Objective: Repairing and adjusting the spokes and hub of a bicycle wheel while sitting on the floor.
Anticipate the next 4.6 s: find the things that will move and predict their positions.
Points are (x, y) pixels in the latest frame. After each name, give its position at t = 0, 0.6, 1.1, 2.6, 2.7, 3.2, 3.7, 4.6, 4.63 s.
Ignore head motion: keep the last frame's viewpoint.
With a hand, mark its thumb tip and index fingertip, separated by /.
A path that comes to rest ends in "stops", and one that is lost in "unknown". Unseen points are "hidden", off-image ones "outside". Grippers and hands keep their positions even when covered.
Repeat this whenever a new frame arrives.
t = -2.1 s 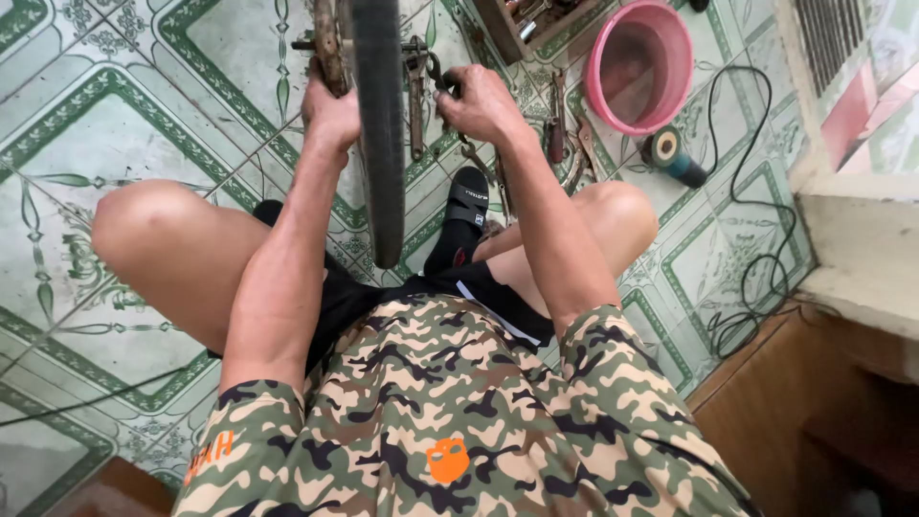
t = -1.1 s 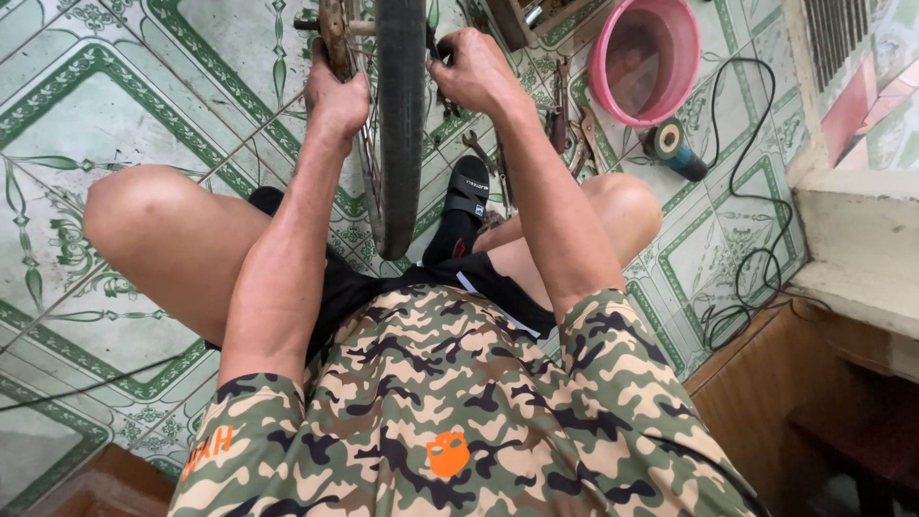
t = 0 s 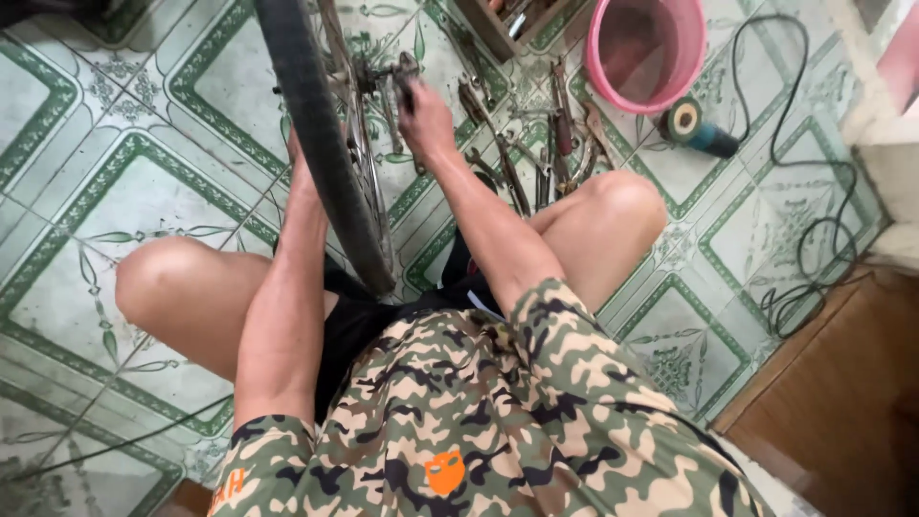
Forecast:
bicycle wheel with black tire: (324, 115) (370, 104) (381, 100) (305, 120) (306, 127) (349, 130) (382, 126) (371, 137) (372, 136)
small black open-end wrench: (406, 93) (427, 85) (417, 72) (412, 91) (405, 91) (430, 114) (421, 93) stops
left hand: (321, 108)/(324, 114) (349, 106)/(316, 78) (353, 107)/(320, 79) (342, 128)/(335, 129) (334, 126)/(335, 132) (335, 105)/(328, 101) (352, 128)/(315, 96) (362, 122)/(324, 99) (362, 121)/(324, 99)
right hand: (401, 94)/(401, 82) (423, 100)/(428, 78) (416, 84)/(419, 73) (409, 97)/(414, 70) (402, 98)/(406, 69) (425, 130)/(429, 118) (417, 106)/(426, 95) (413, 110)/(418, 105) (415, 110)/(419, 105)

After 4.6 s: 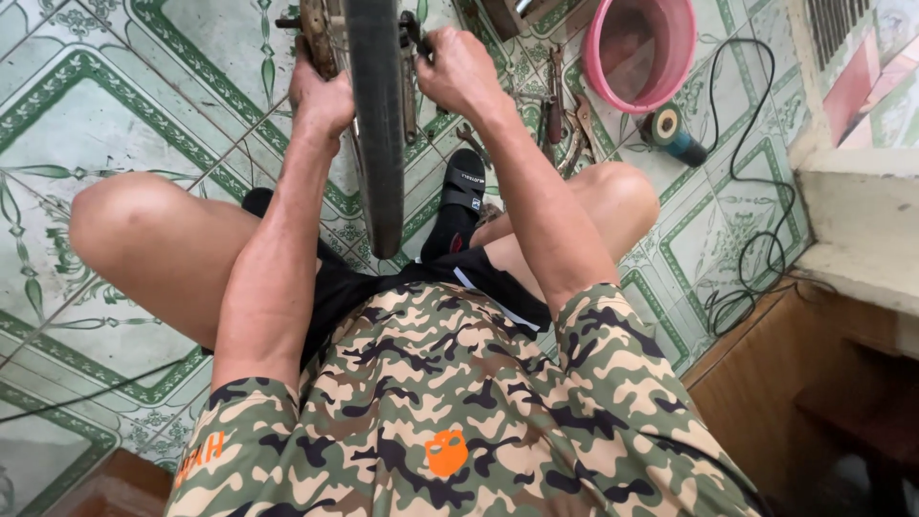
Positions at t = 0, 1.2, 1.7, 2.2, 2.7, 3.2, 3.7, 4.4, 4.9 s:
bicycle wheel with black tire: (369, 83) (344, 70) (372, 70) (376, 67) (365, 62) (343, 64) (330, 59) (360, 47) (400, 51)
small black open-end wrench: (421, 42) (437, 64) (425, 35) (417, 29) (419, 40) (417, 52) (420, 68) (423, 32) (440, 33)
left hand: (360, 64)/(318, 34) (355, 65)/(304, 32) (340, 67)/(307, 26) (340, 69)/(301, 29) (346, 71)/(315, 50) (345, 56)/(327, 35) (294, 29)/(317, 42) (356, 55)/(313, 26) (386, 88)/(357, 67)
right hand: (421, 58)/(425, 53) (430, 82)/(434, 60) (427, 54)/(432, 27) (422, 46)/(426, 26) (413, 54)/(422, 50) (414, 61)/(422, 50) (418, 89)/(423, 69) (423, 52)/(428, 36) (440, 55)/(462, 53)

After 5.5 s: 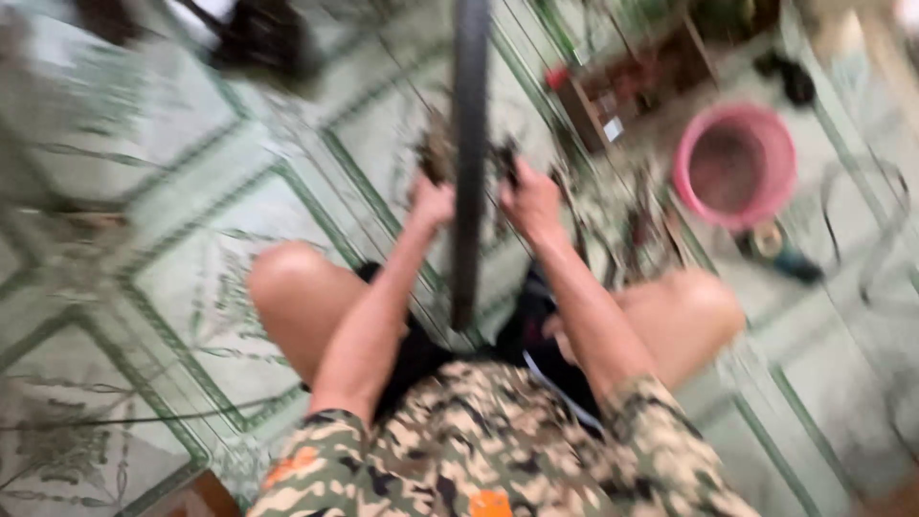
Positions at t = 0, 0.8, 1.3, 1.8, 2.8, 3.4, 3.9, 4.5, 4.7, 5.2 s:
bicycle wheel with black tire: (467, 158) (453, 198) (466, 193) (465, 196) (422, 194) (449, 194) (464, 195) (458, 199) (433, 198) (426, 189)
small black open-end wrench: (510, 165) (516, 193) (512, 182) (506, 183) (492, 189) (514, 190) (508, 178) (503, 176) (502, 181) (495, 184)
left hand: (449, 186)/(428, 180) (456, 188)/(431, 171) (444, 196)/(420, 166) (446, 196)/(421, 169) (413, 186)/(420, 194) (455, 190)/(423, 167) (448, 194)/(422, 168) (447, 197)/(431, 175) (416, 177)/(428, 183) (412, 178)/(424, 191)
right hand: (505, 177)/(510, 167) (511, 205)/(518, 191) (512, 193)/(513, 184) (503, 194)/(509, 186) (493, 193)/(500, 171) (511, 202)/(517, 186) (504, 188)/(509, 180) (501, 187)/(507, 184) (502, 193)/(510, 180) (490, 181)/(495, 172)

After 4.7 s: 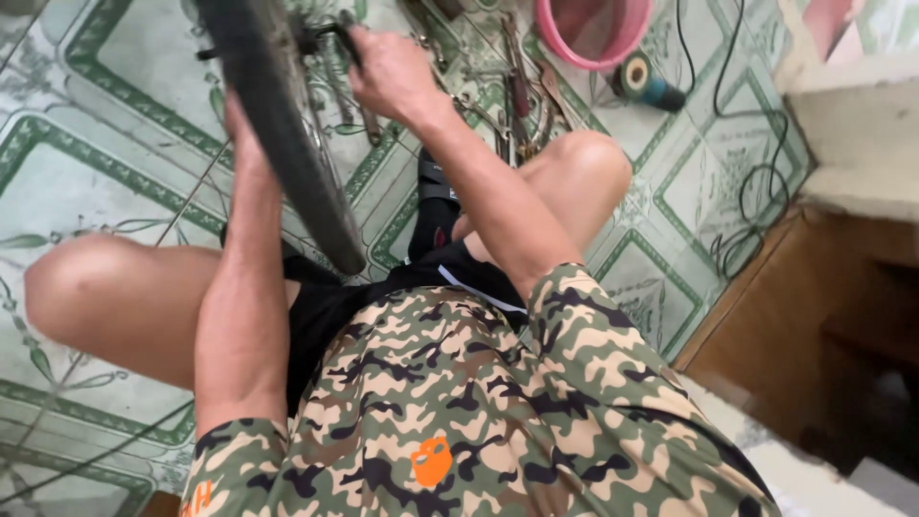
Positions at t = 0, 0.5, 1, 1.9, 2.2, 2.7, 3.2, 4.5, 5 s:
bicycle wheel with black tire: (279, 95) (257, 84) (279, 76) (312, 81) (311, 85) (309, 91) (251, 105) (308, 71) (295, 87)
small black open-end wrench: (349, 46) (341, 52) (383, 101) (353, 32) (350, 29) (351, 40) (359, 59) (345, 21) (338, 27)
left hand: (242, 71)/(263, 76) (229, 73)/(254, 88) (287, 76)/(242, 54) (283, 85)/(235, 51) (283, 85)/(237, 53) (300, 77)/(253, 67) (252, 84)/(277, 94) (274, 85)/(237, 52) (288, 71)/(238, 51)
right hand: (354, 63)/(358, 42) (333, 51)/(334, 35) (382, 116)/(381, 96) (356, 48)/(360, 35) (356, 44)/(365, 33) (354, 54)/(360, 48) (357, 64)/(360, 50) (349, 34)/(355, 23) (348, 45)/(360, 45)

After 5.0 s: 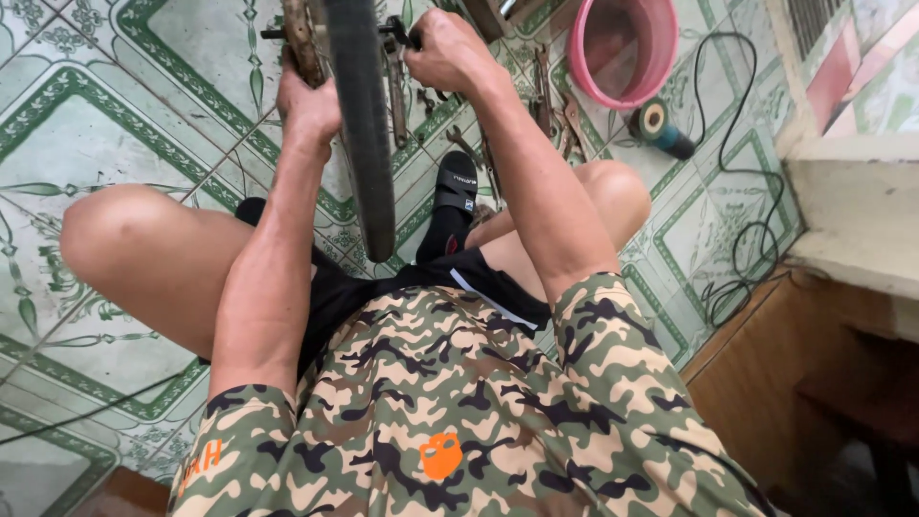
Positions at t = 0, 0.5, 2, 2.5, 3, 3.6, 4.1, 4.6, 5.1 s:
bicycle wheel with black tire: (353, 86) (296, 89) (364, 107) (362, 113) (327, 137) (316, 115) (333, 117) (360, 111) (363, 121)
small black open-end wrench: (406, 39) (407, 53) (411, 83) (407, 78) (401, 92) (400, 104) (416, 97) (410, 71) (406, 76)
left hand: (351, 71)/(306, 46) (321, 71)/(338, 74) (332, 110)/(297, 74) (331, 118)/(299, 79) (282, 86)/(317, 83) (281, 86)/(308, 100) (340, 106)/(291, 82) (328, 119)/(292, 80) (332, 120)/(289, 84)
right hand: (414, 57)/(423, 58) (413, 68)/(421, 61) (408, 93)/(412, 76) (395, 86)/(409, 76) (403, 103)/(413, 98) (396, 115)/(398, 98) (414, 114)/(416, 98) (410, 85)/(420, 70) (407, 89)/(418, 85)

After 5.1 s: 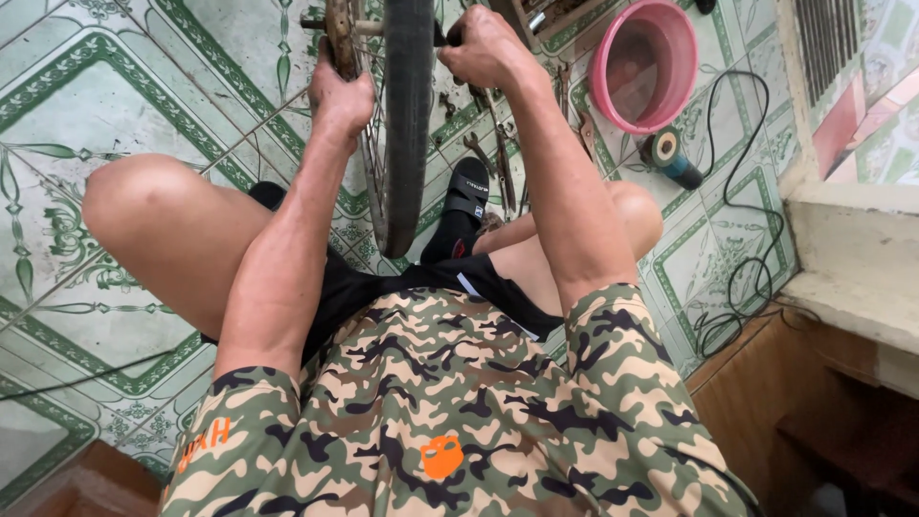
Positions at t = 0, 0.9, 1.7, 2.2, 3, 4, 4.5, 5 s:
bicycle wheel with black tire: (395, 83) (327, 85) (347, 80) (373, 81) (359, 92) (338, 94) (348, 84) (373, 86)
small black open-end wrench: (445, 39) (426, 64) (441, 74) (434, 57) (430, 57) (416, 79) (434, 100) (435, 56)
left hand: (366, 78)/(328, 39) (311, 67)/(318, 71) (345, 63)/(325, 46) (354, 80)/(322, 49) (343, 71)/(335, 57) (308, 56)/(328, 75) (355, 72)/(323, 47) (346, 86)/(311, 45)
right hand: (445, 52)/(455, 51) (424, 70)/(432, 61) (438, 90)/(443, 70) (430, 73)/(435, 55) (428, 76)/(441, 71) (422, 86)/(424, 75) (429, 115)/(437, 102) (431, 71)/(443, 58)

